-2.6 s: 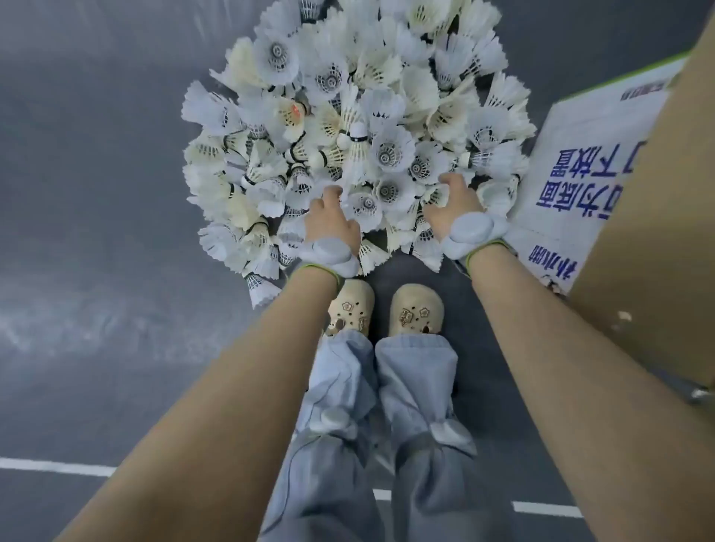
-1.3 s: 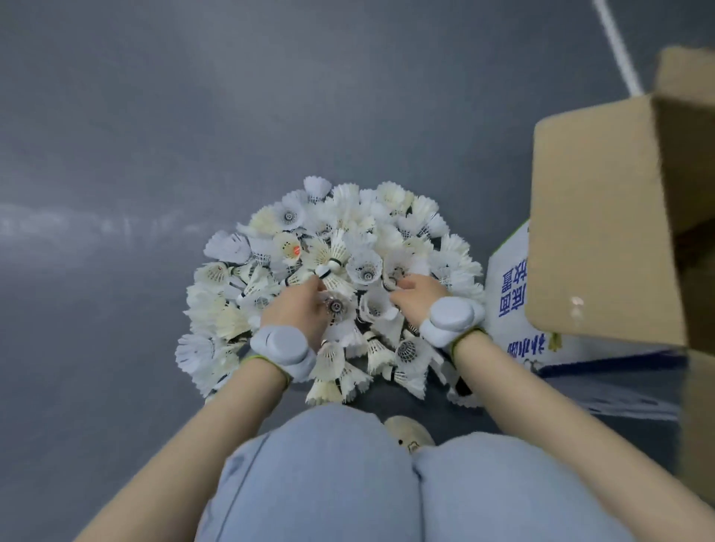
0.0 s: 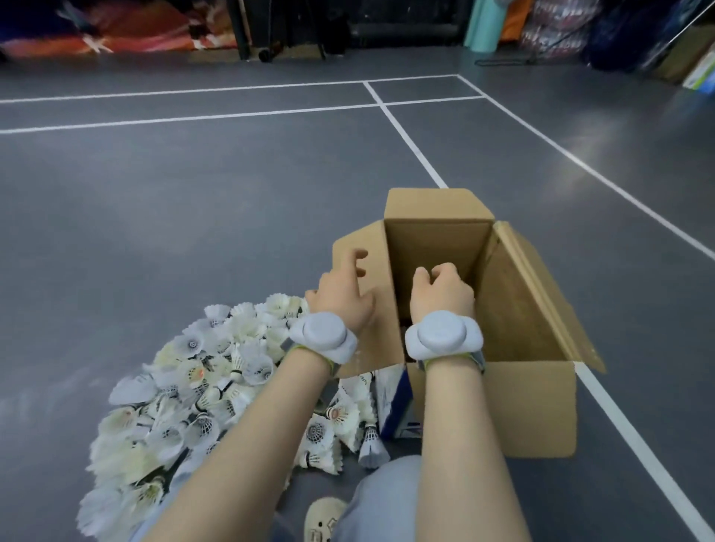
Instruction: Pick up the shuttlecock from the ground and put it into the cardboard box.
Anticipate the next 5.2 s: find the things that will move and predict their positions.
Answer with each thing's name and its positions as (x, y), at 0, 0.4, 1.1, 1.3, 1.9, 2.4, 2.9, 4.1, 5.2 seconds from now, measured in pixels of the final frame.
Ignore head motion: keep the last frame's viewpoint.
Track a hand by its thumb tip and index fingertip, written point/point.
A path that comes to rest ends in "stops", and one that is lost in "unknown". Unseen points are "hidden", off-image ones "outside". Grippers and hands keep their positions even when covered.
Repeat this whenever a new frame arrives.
small bunch of white shuttlecocks: hidden (276, 400) (276, 400) (279, 399) (280, 392) (249, 363) (257, 242) hidden hidden
off-white shuttlecock: (229, 465) (229, 465) (239, 454) (242, 451) (244, 456) (215, 394) (226, 298) hidden hidden
left hand: (365, 288)/(364, 252) (228, 338)/(227, 307) (247, 481)/(251, 442) (239, 473)/(241, 443) (233, 457)/(238, 454) (231, 404)/(240, 404) (232, 276)/(232, 293) (346, 286)/(353, 257) (266, 488)/(268, 443)
right hand: (426, 266)/(433, 271) (278, 317)/(275, 329) (293, 424)/(289, 404) (294, 417)/(291, 410) (310, 389)/(303, 399) (286, 361)/(278, 375) (286, 245)/(293, 255) (396, 258)/(401, 245) (306, 450)/(305, 433)

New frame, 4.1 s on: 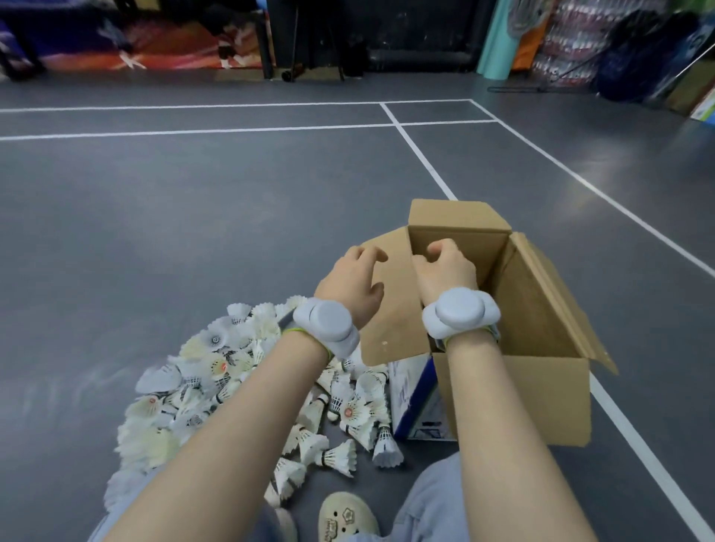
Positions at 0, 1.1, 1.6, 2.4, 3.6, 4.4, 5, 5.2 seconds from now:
bunch of off-white shuttlecocks: (313, 447) (313, 447) (313, 447) (305, 449) (277, 303) (464, 260) hidden hidden
left hand: (377, 279)/(383, 254) (282, 480)/(284, 437) (274, 460)/(270, 429) (279, 468)/(280, 437) (245, 332)/(236, 285) (450, 280)/(456, 238) (383, 283)/(391, 253) (327, 286)/(334, 255)
right hand: (423, 256)/(427, 245) (322, 445)/(321, 429) (324, 438)/(311, 419) (325, 446)/(313, 421) (296, 324)/(285, 292) (487, 275)/(495, 220) (408, 268)/(414, 242) (353, 277)/(360, 254)

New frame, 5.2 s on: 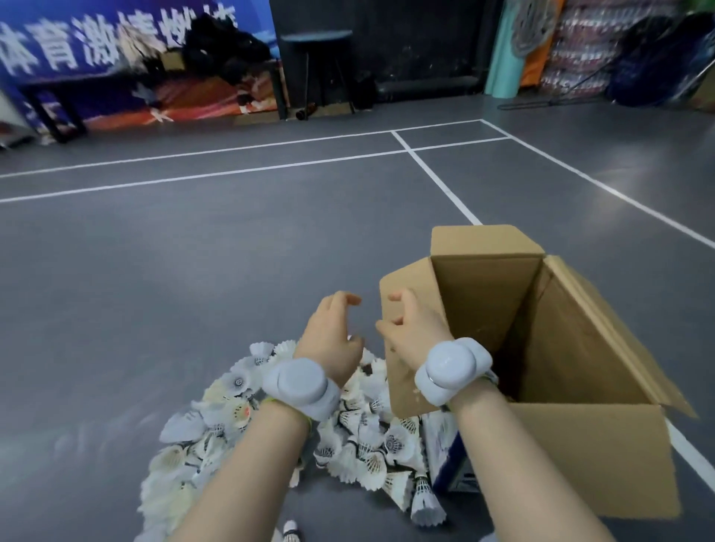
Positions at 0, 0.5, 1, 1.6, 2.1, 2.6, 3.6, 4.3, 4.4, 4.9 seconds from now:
cream shuttlecock: outside outside outside outside (274, 541) (280, 475) (550, 312) hidden hidden hidden
white shuttlecock with black band: (265, 533) (265, 533) (265, 533) (260, 521) (266, 522) (329, 470) (560, 280) hidden hidden hidden
off-white shuttlecock with dark band: outside outside outside (194, 540) (192, 539) (177, 499) (503, 268) hidden hidden hidden
left hand: (352, 330)/(357, 296) (204, 479)/(206, 449) outside/(223, 531) outside/(215, 528) outside/(210, 539) (189, 529)/(198, 500) (514, 312)/(519, 277) (397, 329)/(391, 287) (332, 345)/(329, 305) (149, 525)/(147, 495)
right hand: (379, 319)/(384, 293) (280, 451)/(290, 430) outside/(278, 520) (278, 536)/(250, 505) (289, 506)/(284, 502) (294, 436)/(284, 441) (613, 285)/(574, 266) (457, 314)/(438, 293) (398, 329)/(383, 316) (243, 476)/(243, 475)

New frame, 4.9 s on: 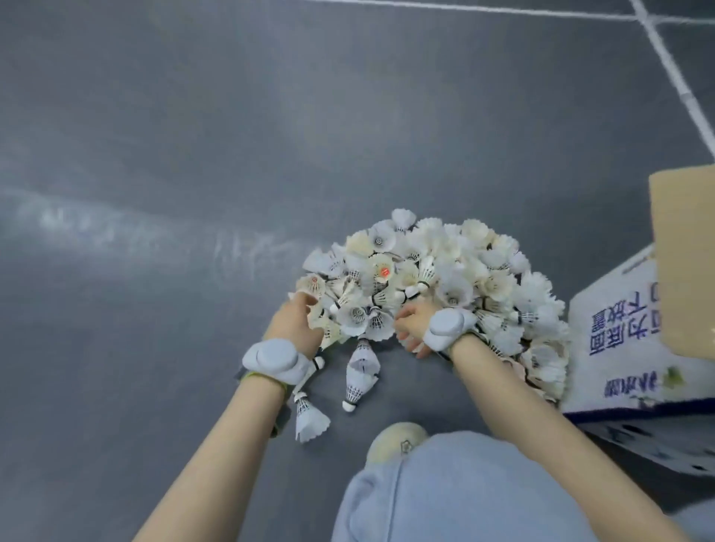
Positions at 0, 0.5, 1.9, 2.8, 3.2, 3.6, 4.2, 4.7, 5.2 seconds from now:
bunch of white shuttlecocks: (361, 374) (359, 375) (373, 339) outside outside hidden hidden hidden hidden
white feather shuttlecock: (309, 419) (312, 404) (362, 367) outside outside hidden hidden hidden hidden
left hand: (317, 328)/(313, 302) (330, 425)/(287, 363) (350, 348)/(359, 327) outside outside outside (542, 168)/(543, 99) (285, 341)/(274, 319) (281, 364)/(279, 333)
right hand: (400, 324)/(400, 322) (355, 399)/(351, 353) (377, 362)/(362, 319) outside outside outside (559, 202)/(555, 180) (347, 316)/(345, 306) (346, 332)/(336, 306)

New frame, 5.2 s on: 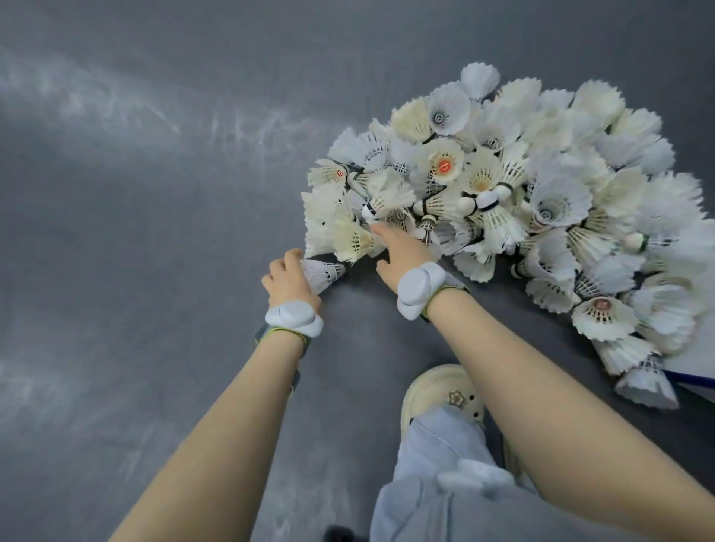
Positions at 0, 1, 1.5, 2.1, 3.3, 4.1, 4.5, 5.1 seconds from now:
bluish-white shuttlecock: (321, 275) (338, 291) (349, 277) (397, 304) (387, 290) hidden hidden hidden
pair of white shuttlecocks: hidden (429, 228) (435, 221) (459, 337) (424, 305) hidden hidden hidden
left hand: (301, 294)/(297, 254) (341, 300)/(334, 325) (334, 287)/(334, 298) (379, 315)/(374, 317) (367, 297)/(363, 296) unknown
right hand: (385, 259)/(372, 222) (403, 271)/(394, 249) (448, 216)/(439, 202) (450, 295)/(436, 253) (422, 289)/(421, 248) unknown

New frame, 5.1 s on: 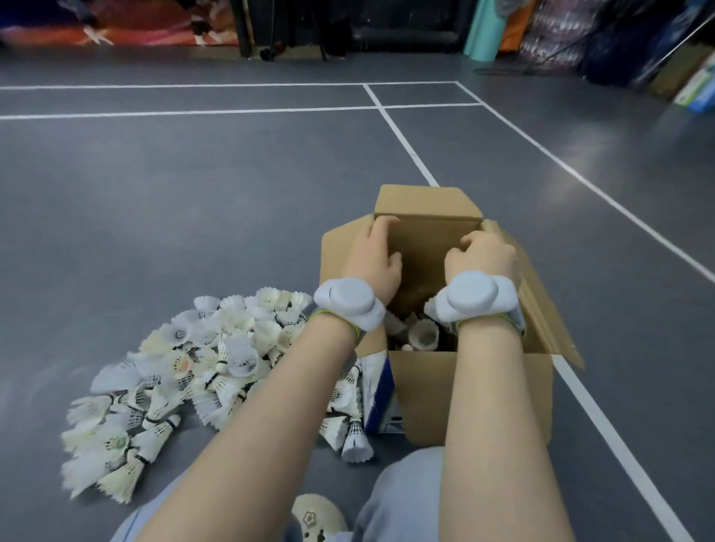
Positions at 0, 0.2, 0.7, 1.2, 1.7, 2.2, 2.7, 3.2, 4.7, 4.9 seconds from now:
off-white feather shuttlecock: (156, 439) (156, 439) (156, 439) (156, 439) (156, 439) (177, 460) (169, 440) (183, 452) (191, 458) (175, 468)
white shuttlecock with green band: hidden hidden hidden hidden hidden (144, 480) (114, 492) (118, 503) (128, 496) (121, 500)
off-white shuttlecock with black band: hidden hidden hidden (96, 441) (96, 441) (100, 448) (44, 471) stops
white shuttlecock with black band: hidden hidden hidden hidden hidden hidden hidden (66, 522) (82, 496) (82, 496)
cream shuttlecock with black band: (124, 478) (124, 478) (124, 478) (124, 478) (130, 476) (162, 519) stops
left hand: (393, 249)/(396, 218) (360, 243)/(360, 215) (156, 311)/(165, 300) (101, 472)/(75, 461) (137, 469)/(97, 437) (130, 470)/(136, 467) (87, 487)/(100, 482) (34, 534)/(36, 495) (127, 500)/(60, 519) (114, 491)/(45, 541)
right hand: (470, 254)/(462, 247) (422, 246)/(417, 249) (218, 308)/(222, 310) (198, 419)/(199, 417) (173, 451)/(158, 425) (188, 438)/(183, 430) (174, 454)/(193, 426) (200, 452)/(194, 452) (201, 439)/(203, 439) (182, 435)/(180, 429)

